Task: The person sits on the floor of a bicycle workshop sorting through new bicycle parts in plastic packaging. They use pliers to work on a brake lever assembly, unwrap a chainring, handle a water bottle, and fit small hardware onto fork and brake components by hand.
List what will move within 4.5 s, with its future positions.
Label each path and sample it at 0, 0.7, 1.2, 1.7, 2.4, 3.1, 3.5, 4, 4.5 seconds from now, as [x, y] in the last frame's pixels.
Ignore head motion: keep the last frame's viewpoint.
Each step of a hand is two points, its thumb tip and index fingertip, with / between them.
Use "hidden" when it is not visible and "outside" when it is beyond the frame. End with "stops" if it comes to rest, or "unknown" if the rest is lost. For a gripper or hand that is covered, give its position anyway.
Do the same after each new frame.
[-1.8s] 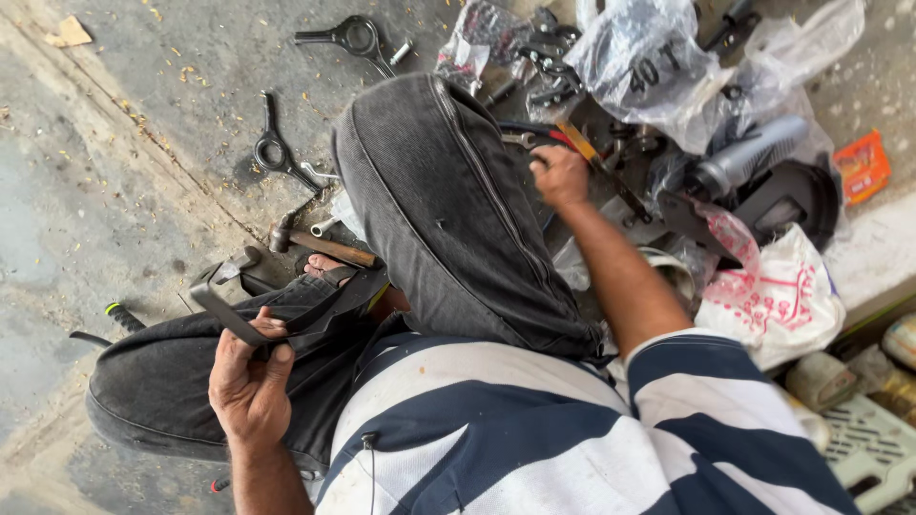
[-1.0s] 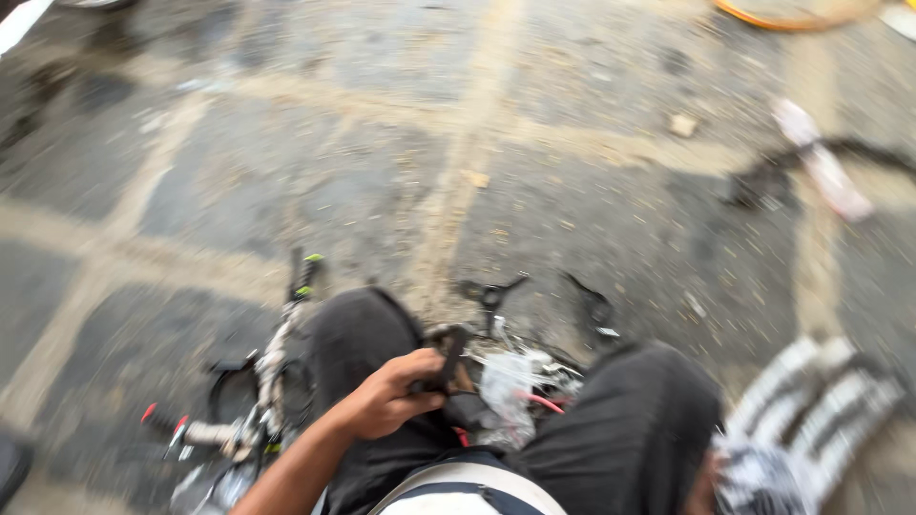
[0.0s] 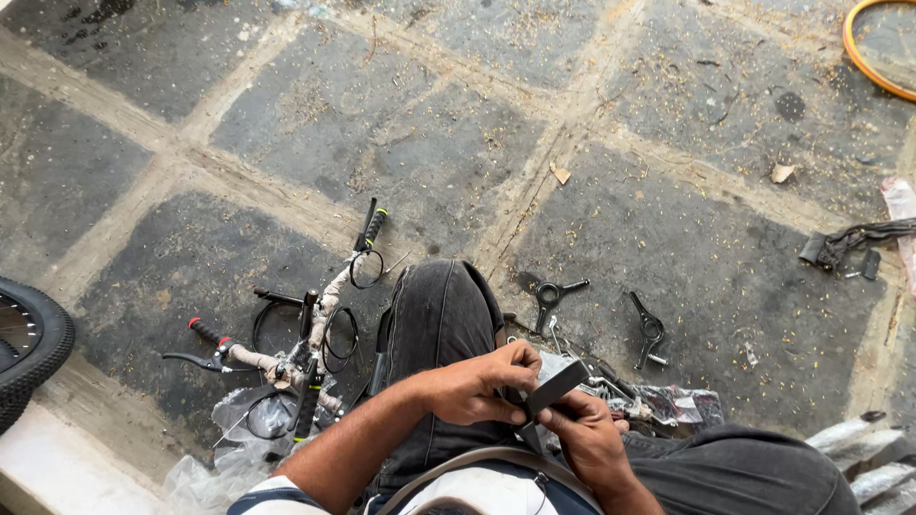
black mudguard with bent metal bracket: [532, 409] [548, 416] [552, 418] [552, 417] [555, 429] [551, 428] [551, 428] [554, 421] [544, 398]
left hand: [520, 429]/[542, 411] [541, 435]/[560, 415] [539, 436]/[559, 413] [540, 435]/[557, 411] [544, 445]/[561, 430] [538, 446]/[557, 427] [538, 447]/[555, 432] [543, 445]/[557, 427] [528, 385]/[529, 367]
right hand: [545, 413]/[534, 398] [555, 421]/[547, 405] [552, 421]/[545, 411] [553, 428]/[550, 410] [557, 432]/[551, 420] [545, 439]/[544, 422] [544, 436]/[544, 423] [548, 437]/[543, 420] [743, 475]/[765, 468]

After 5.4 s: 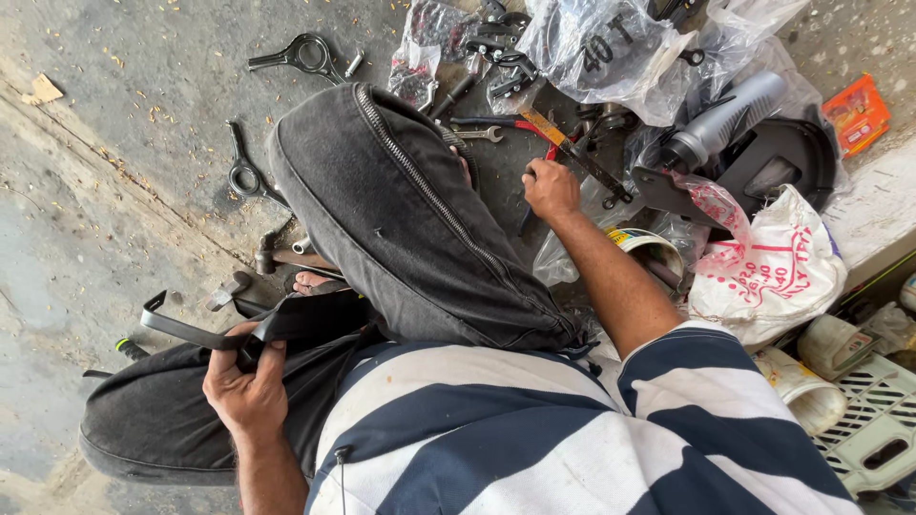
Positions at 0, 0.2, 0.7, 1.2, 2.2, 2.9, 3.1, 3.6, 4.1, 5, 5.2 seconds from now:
black mudguard with bent metal bracket: [286, 323] [286, 320] [285, 319] [291, 296] [241, 334] [241, 353] [253, 348] [245, 350] [250, 353] [278, 331] [282, 331]
left hand: [275, 336]/[261, 326] [276, 332]/[262, 324] [282, 334]/[268, 321] [308, 311]/[276, 280] [250, 338]/[220, 322] [253, 354]/[210, 331] [264, 351]/[217, 329] [269, 347]/[216, 323] [282, 352]/[234, 331] [267, 348]/[253, 336] [273, 348]/[264, 334]
right hand: [514, 168]/[521, 162] [509, 164]/[517, 158] [488, 92]/[502, 80] [422, 75]/[428, 61] [245, 317]/[237, 311] [258, 341]/[243, 338] [264, 337]/[246, 334] [248, 350]/[232, 355] [261, 355]/[244, 356] [462, 176]/[470, 170] [515, 138]/[520, 130]

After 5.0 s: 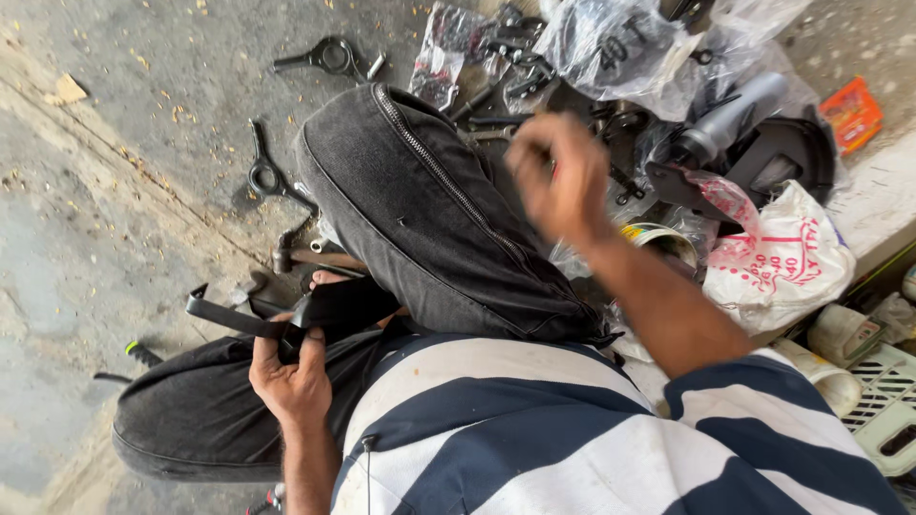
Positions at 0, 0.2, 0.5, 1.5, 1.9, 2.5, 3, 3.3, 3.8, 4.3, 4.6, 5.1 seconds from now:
black mudguard with bent metal bracket: [322, 312] [327, 312] [334, 312] [337, 314] [342, 311] [343, 311] [345, 314] [330, 310] [321, 303] [299, 292] [297, 286] [311, 298]
flat tool with yellow-orange handle: hidden [584, 136] [584, 136] [582, 143] [591, 186] [588, 190] [585, 194] [585, 194] hidden hidden hidden hidden
red and black snips: hidden [531, 116] [531, 116] [565, 139] [578, 168] [584, 173] [591, 177] hidden hidden hidden hidden hidden
clear plastic bag marked 40T: [618, 50] [618, 50] [618, 50] [618, 50] [618, 50] [625, 25] [663, 22] [648, 46] hidden hidden hidden hidden
left hand: [312, 329]/[299, 317] [319, 328]/[310, 314] [322, 328]/[313, 311] [325, 324]/[317, 310] [331, 322]/[318, 305] [335, 325]/[320, 307] [333, 328]/[321, 310] [317, 331]/[307, 317] [313, 313]/[298, 290] [293, 313]/[282, 285] [291, 308]/[280, 278] [316, 323]/[299, 300]
right hand: [518, 147]/[525, 142] [546, 126]/[550, 119] [518, 126]/[527, 114] [575, 157]/[588, 133] [577, 198]/[594, 179] [517, 63]/[528, 36] [555, 13]/outside [551, 91]/[570, 56] [583, 24]/outside [416, 147]/[424, 140] [412, 136]/[416, 139] [336, 259]/[325, 249]

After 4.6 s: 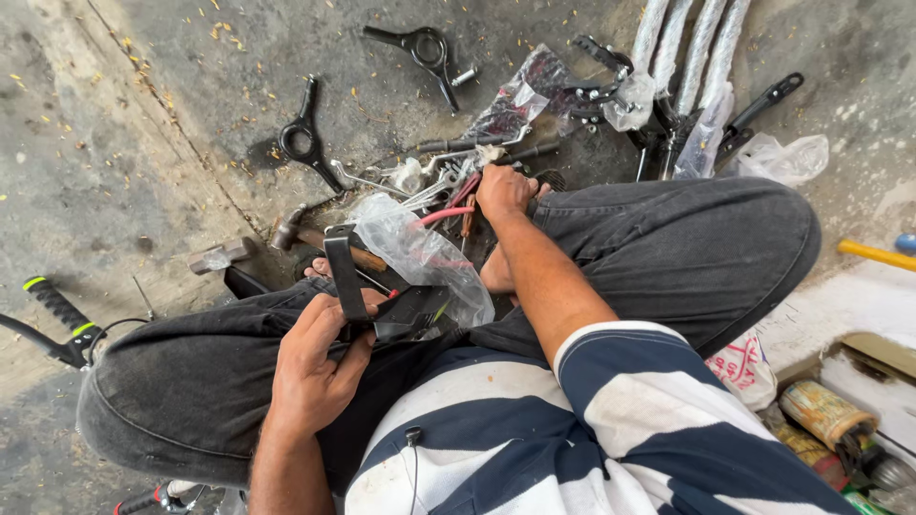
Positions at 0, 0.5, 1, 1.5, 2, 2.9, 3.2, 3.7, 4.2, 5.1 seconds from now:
black mudguard with bent metal bracket: [386, 315] [385, 327] [389, 309] [386, 304] [385, 307] [387, 307] [391, 306] [390, 313] [385, 294] [388, 295]
left hand: [370, 337]/[374, 303] [378, 354]/[375, 328] [377, 346]/[372, 319] [380, 348]/[376, 317] [382, 349]/[379, 314] [384, 349]/[378, 320] [384, 345]/[379, 316] [386, 346]/[379, 319] [379, 345]/[379, 306] [385, 339]/[379, 309]
right hand: [485, 169]/[485, 171] [400, 281]/[386, 265] [399, 288]/[397, 287] [400, 281]/[393, 279] [398, 287]/[385, 283] [389, 274]/[372, 276] [397, 264]/[370, 265] [397, 277]/[376, 278] [399, 254]/[380, 252] [392, 265]/[371, 260]

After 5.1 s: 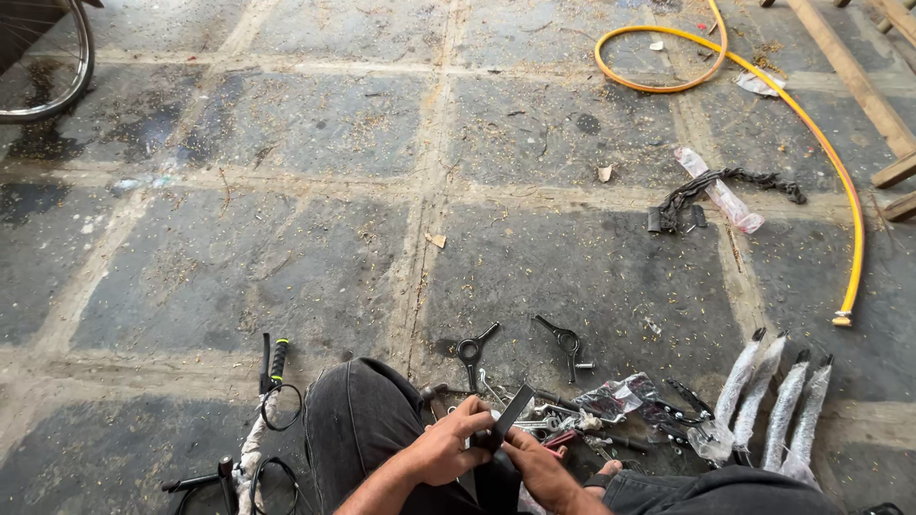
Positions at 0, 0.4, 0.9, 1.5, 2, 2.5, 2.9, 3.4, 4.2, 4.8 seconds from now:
black mudguard with bent metal bracket: [494, 449] [518, 457] [558, 469] [529, 448] [551, 411] [559, 429] [571, 431] [573, 437] [533, 455] [512, 463]
left hand: [487, 460]/[497, 432] [508, 478]/[516, 445] [549, 498]/[546, 471] [516, 426]/[517, 401] [489, 390]/[467, 354] [481, 407]/[473, 384] [481, 395]/[476, 375] [486, 403]/[482, 378] [486, 415]/[490, 384] [482, 403]/[487, 376]
right hand: [500, 442]/[485, 434] [556, 408]/[533, 398] [568, 416]/[560, 415] [541, 446]/[537, 433] [532, 428]/[541, 426] [504, 430]/[502, 411] [503, 407]/[497, 393] [500, 413]/[500, 407] [498, 421]/[497, 409] [495, 420]/[491, 406]

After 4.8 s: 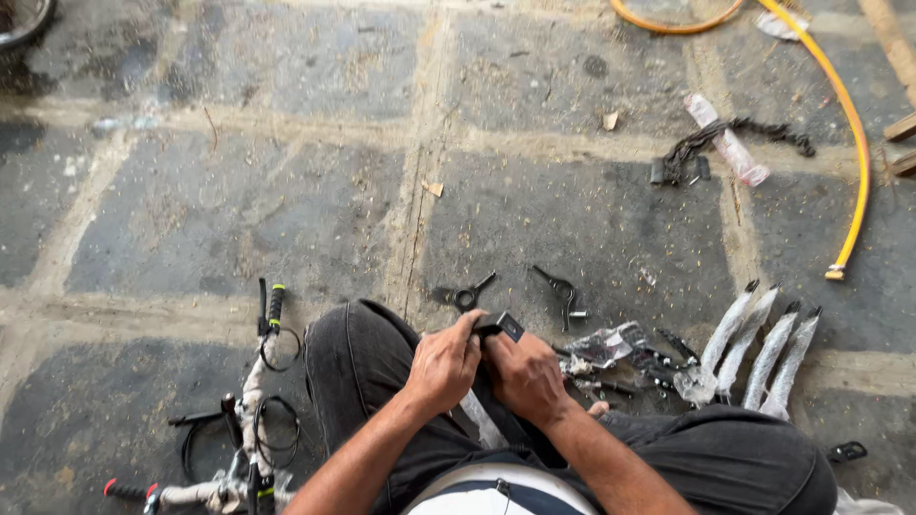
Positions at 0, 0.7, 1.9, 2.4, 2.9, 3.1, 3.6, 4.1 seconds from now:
black mudguard with bent metal bracket: [504, 393] [488, 343] [496, 309] [457, 297] [453, 303] [445, 307] [444, 343] [450, 339]
red-handled pliers: hidden hidden hidden hidden [531, 410] [569, 376] [542, 361] [509, 343]
left hand: [477, 338]/[482, 313] [432, 292]/[428, 271] [440, 268]/[435, 267] [443, 256]/[429, 247] [442, 262]/[437, 253] [435, 275]/[430, 262] [442, 318]/[438, 303] [454, 322]/[450, 308]
right hand: [489, 354]/[485, 341] [489, 381]/[500, 312] [484, 341]/[518, 279] [501, 370]/[510, 371] [529, 416]/[537, 416] [573, 400]/[577, 395] [541, 414]/[531, 392] [530, 378]/[522, 347]

